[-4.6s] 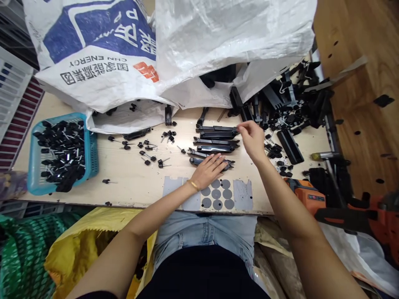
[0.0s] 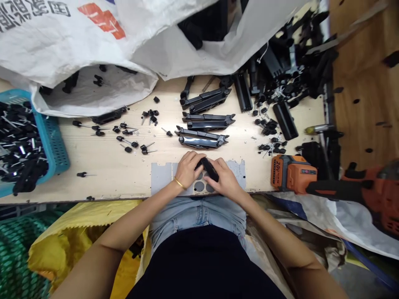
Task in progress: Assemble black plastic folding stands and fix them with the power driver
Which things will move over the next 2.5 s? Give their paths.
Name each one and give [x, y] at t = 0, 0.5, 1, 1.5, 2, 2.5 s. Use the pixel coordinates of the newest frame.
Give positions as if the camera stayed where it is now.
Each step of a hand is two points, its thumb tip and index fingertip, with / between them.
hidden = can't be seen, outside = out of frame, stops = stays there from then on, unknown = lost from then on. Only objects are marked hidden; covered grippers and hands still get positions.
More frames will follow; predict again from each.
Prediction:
black plastic stand body: [210, 169] [209, 173] [210, 173] [212, 175] [204, 177] [206, 189]
black hinged stand arm: hidden [262, 78] [255, 118] [248, 157] [244, 157] [225, 159]
left hand: [202, 163]/[205, 157] [195, 162]/[199, 155] [195, 162]/[199, 155] [198, 169]/[204, 158] [205, 172]/[205, 168] [207, 190]/[206, 181]
right hand: [210, 174]/[206, 161] [268, 89]/[268, 81] unknown

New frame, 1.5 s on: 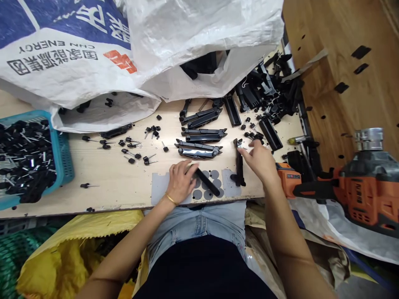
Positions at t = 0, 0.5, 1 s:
black plastic stand body: [208, 182] [201, 184] [203, 195]
black hinged stand arm: [239, 164] [234, 163] [218, 166]
left hand: [195, 177]/[200, 166] [201, 179]/[201, 175] [204, 196]/[203, 187]
right hand: [234, 150]/[242, 147] [222, 168]/[227, 172] [208, 171]/[210, 177]

